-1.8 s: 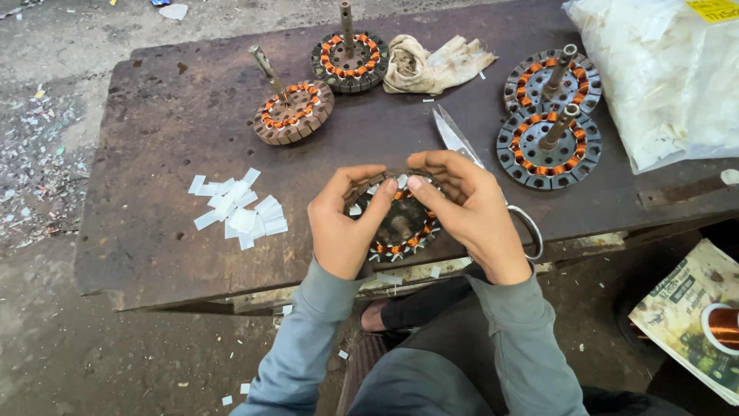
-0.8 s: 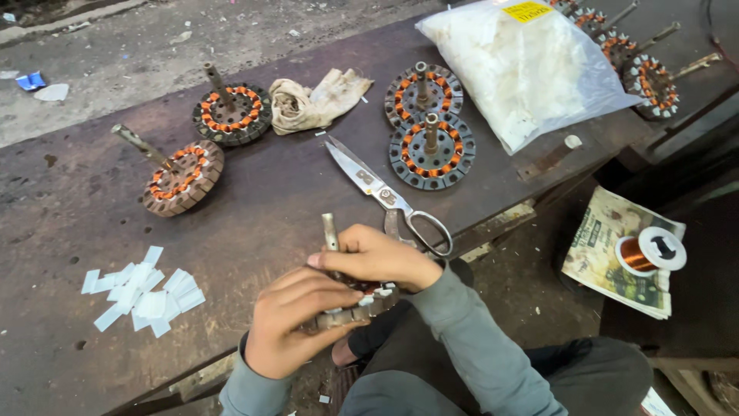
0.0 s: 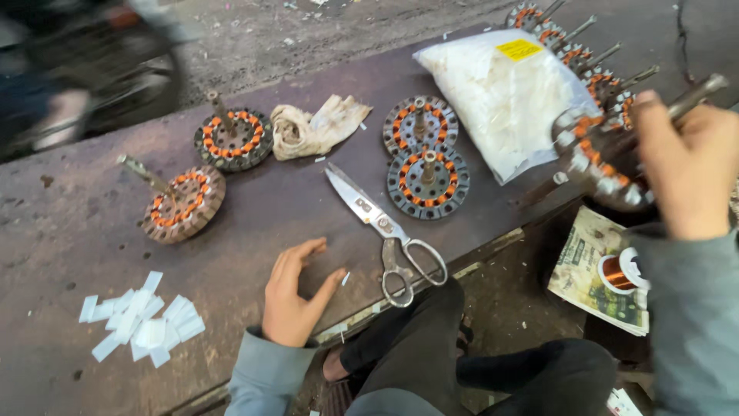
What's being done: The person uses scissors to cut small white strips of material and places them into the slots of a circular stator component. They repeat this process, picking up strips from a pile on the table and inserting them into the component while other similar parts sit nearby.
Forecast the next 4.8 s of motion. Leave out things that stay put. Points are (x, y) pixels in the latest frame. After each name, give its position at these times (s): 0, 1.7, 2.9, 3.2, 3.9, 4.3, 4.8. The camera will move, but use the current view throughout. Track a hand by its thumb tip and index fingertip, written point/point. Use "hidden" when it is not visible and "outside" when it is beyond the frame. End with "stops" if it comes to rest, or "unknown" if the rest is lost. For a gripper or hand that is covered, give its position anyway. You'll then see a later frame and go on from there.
dark stator with white slot inserts: (603, 159) (675, 18) hidden hidden hidden hidden hidden
blue-gray stator with copper coils: (428, 181) (428, 181) (383, 242) (436, 188) (421, 197) stops
black stator with copper coils: (233, 139) (233, 139) (233, 139) (233, 139) (233, 139) (246, 140) (307, 187)
left hand: (340, 274)/(319, 242) (360, 234)/(345, 216) (312, 198)/(329, 197) (443, 153)/(429, 138) (281, 196)/(257, 168) (235, 111)/(198, 111) (236, 156)/(271, 164)

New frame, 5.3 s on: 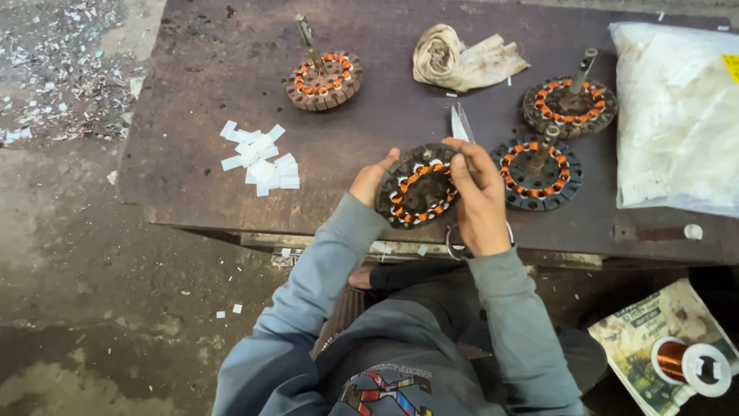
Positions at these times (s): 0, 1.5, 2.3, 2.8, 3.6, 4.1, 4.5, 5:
black stator with copper coils: (421, 187) (405, 182) stops
large metal scissors: (466, 173) (468, 251) (473, 250) (461, 248) (472, 226) (443, 160) stops
small white strip: hidden (345, 188) (443, 211) (456, 209) (413, 185) (419, 201) (389, 184) (384, 196)
left hand: (393, 146)/(417, 162) (339, 216)/(346, 175) (439, 216)/(442, 198) (449, 215)/(454, 198) (406, 194)/(404, 177) (407, 206)/(411, 191) (375, 192)/(377, 187) (369, 190)/(358, 193)
right hand: (457, 158)/(447, 143) (442, 284)/(454, 298) (451, 322)/(448, 279) (439, 295)/(450, 282) (452, 257)/(465, 262) (442, 208)/(449, 194) (398, 188)/(398, 170) (389, 200)/(391, 175)

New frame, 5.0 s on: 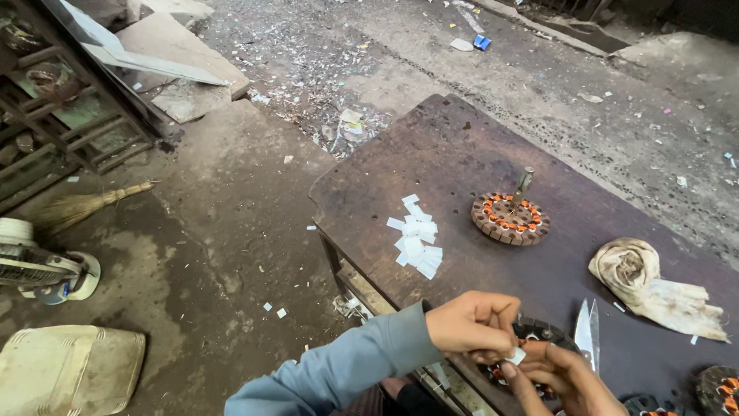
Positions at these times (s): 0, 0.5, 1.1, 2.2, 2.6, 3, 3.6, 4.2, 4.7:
black stator with copper coils: (533, 350) (523, 348) (506, 350) (525, 345) (536, 356) stops
large metal scissors: (590, 358) (590, 358) (590, 358) (590, 358) (589, 386) outside outside outside outside
small white strip: (515, 356) (563, 348) hidden (542, 329) (546, 334) stops
left hand: (510, 345)/(497, 338) (524, 352)/(533, 309) (503, 354)/(520, 324) (533, 332)/(530, 313) (449, 253)/(454, 243) (435, 246)/(442, 241) (446, 235)/(451, 232) outside/(585, 402) outside
right hand: (517, 364)/(534, 343) (559, 357)/(574, 356) (546, 340)/(552, 330) (556, 332)/(572, 318) outside outside outside outside outside

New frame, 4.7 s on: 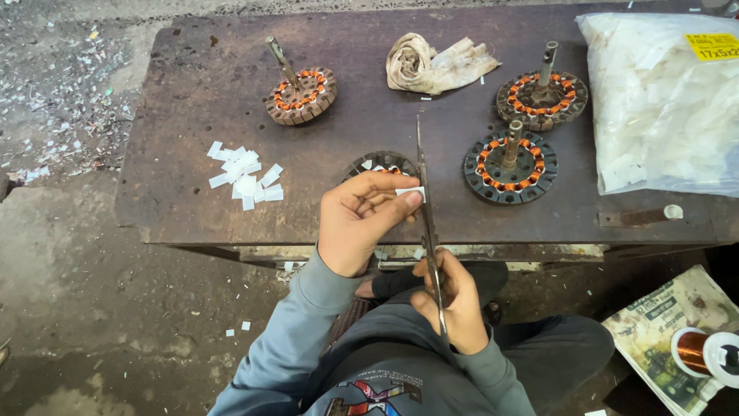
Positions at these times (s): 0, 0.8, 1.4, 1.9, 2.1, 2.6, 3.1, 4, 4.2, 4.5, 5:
black stator with copper coils: (380, 178) (380, 178) (380, 178) (380, 178) (380, 178) (380, 178) (380, 178) (380, 178) (380, 178) (359, 182) (368, 184)
large metal scissors: (428, 235) (432, 238) (411, 183) (430, 178) (436, 176) (447, 173) stops
small white strip: (410, 194) (415, 200) (337, 185) (367, 185) (388, 183) (454, 189) (443, 184) (353, 200) (338, 171) (342, 168) (349, 163)
left hand: (411, 203)/(412, 183) (409, 207)/(413, 188) (326, 199)/(321, 183) (358, 199)/(361, 181) (373, 203)/(376, 184) (415, 206)/(416, 195) (405, 198)/(411, 189) (330, 198)/(328, 186) (328, 191)/(317, 163) (338, 192)/(325, 157) (339, 169)/(328, 163)
right hand: (410, 296)/(420, 274) (423, 300)/(426, 282) (409, 235)/(421, 229) unknown

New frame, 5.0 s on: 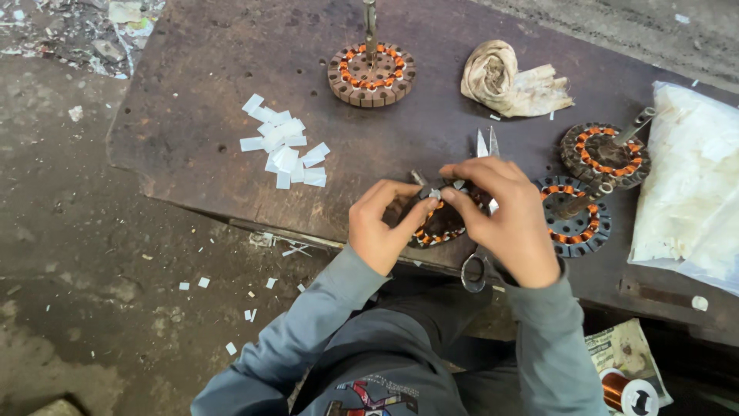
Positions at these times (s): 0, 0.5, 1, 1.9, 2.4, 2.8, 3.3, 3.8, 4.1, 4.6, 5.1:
black stator with copper coils: (433, 214) (450, 220) (450, 220) (450, 220) (450, 220) (450, 220) (450, 220) (450, 220) (450, 220) (450, 220) (448, 234)
large metal scissors: (491, 210) (497, 220) (489, 268) (484, 277) (480, 282) (506, 252) (506, 219) stops
small white strip: (434, 194) (442, 217) stops
small white strip: hidden hidden hidden (516, 254) (520, 261) (488, 239) (504, 253) (479, 240) (479, 251) (505, 214) (492, 212)
left hand: (431, 204)/(417, 190) (334, 159)/(328, 146) (325, 169)/(320, 159) (514, 264)/(513, 243) (510, 266)/(512, 248) (480, 245)/(480, 225) (494, 256)/(496, 241) (474, 247)/(465, 244) (466, 248)/(457, 237) (474, 198)/(480, 162) (457, 230)/(460, 201)
right hand: (449, 193)/(448, 168) (489, 261)/(509, 243) (480, 308)/(506, 321) (470, 335)/(496, 325) (479, 341)/(490, 339) (490, 294)/(507, 307) (518, 273)/(518, 254) (490, 250)/(490, 232) (478, 262)/(483, 237) (503, 227)/(510, 224) (482, 210)/(491, 203)

